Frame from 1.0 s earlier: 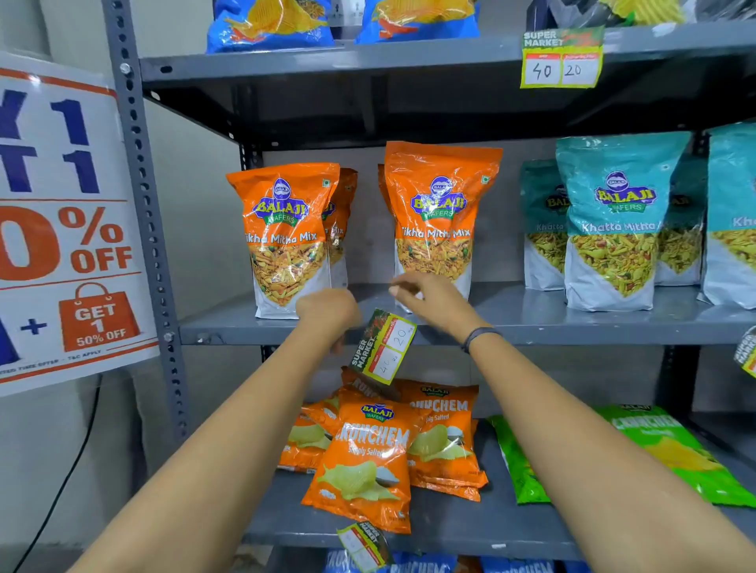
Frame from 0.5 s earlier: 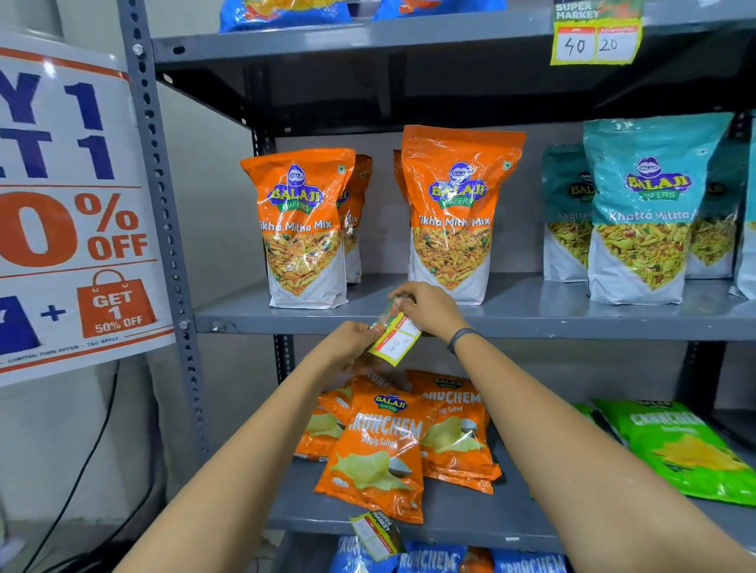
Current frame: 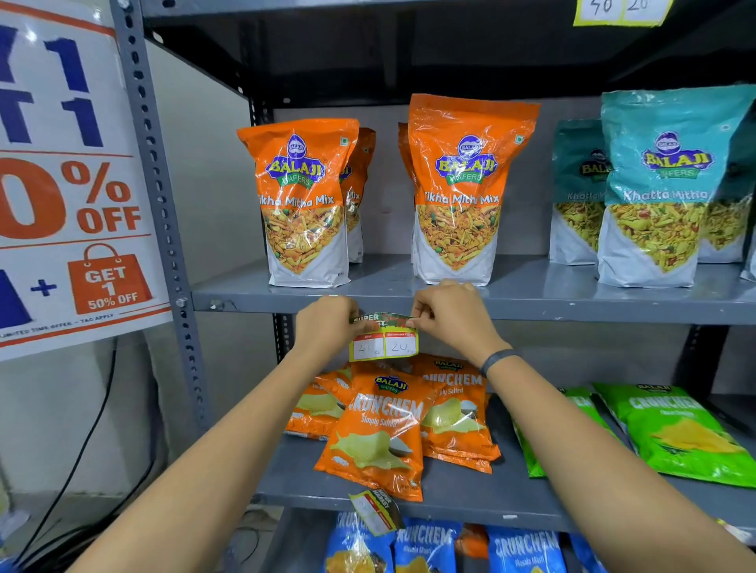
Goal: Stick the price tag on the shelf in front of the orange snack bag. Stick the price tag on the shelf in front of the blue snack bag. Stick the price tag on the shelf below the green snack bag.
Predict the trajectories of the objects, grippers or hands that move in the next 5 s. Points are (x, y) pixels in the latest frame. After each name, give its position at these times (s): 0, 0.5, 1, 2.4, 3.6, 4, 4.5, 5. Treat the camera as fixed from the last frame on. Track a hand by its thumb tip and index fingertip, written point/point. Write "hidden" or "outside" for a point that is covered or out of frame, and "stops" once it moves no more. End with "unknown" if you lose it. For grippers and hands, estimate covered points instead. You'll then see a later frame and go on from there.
yellow-edged supermarket price tag: (384, 337) (381, 321) (395, 320) hidden hidden hidden hidden hidden
yellow-edged supermarket price tag: (738, 533) (738, 533) (738, 533) (738, 533) (738, 533) (738, 533) (692, 551) (709, 566)
left hand: (376, 318)/(354, 320) (378, 300)/(350, 310) (387, 303)/(358, 289) outside outside/(747, 308) (738, 527)/(710, 552) (712, 570)/outside (681, 544)/(687, 571)
right hand: (405, 317)/(417, 316) (407, 306)/(416, 310) (438, 299)/(443, 289) outside outside outside (696, 519)/(689, 509) (699, 528)/(704, 525)

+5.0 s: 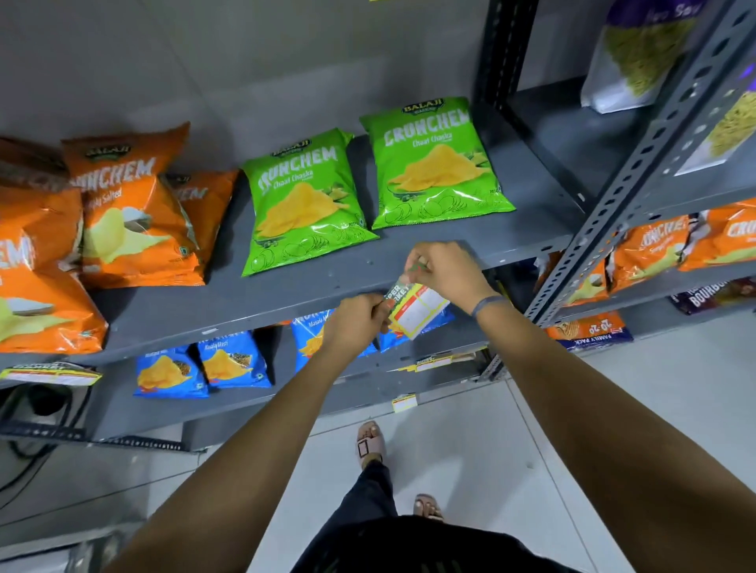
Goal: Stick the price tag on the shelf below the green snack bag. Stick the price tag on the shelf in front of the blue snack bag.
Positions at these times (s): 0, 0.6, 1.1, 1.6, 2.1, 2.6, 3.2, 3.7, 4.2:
yellow-edged supermarket price tag: (415, 307) (401, 301) (407, 296) stops
yellow-edged supermarket price tag: (51, 373) (51, 373) (51, 373) (51, 373) (65, 370) (63, 390) (67, 389) (56, 381) (51, 385)
left hand: (388, 299)/(385, 323) (374, 294)/(361, 307) (391, 281)/(367, 292) (261, 319)/(255, 327) (24, 372)/(17, 360) (35, 351)/(37, 363) (42, 382)/(34, 393) (29, 386)/(11, 408) (43, 371)/outside
right hand: (402, 282)/(410, 276) (405, 289)/(422, 288) (405, 286)/(421, 284) (314, 308)/(306, 298) (87, 388)/(115, 371) (87, 371)/(74, 388) (124, 399)/(111, 402) (112, 406)/(104, 400) (62, 368)/(98, 370)

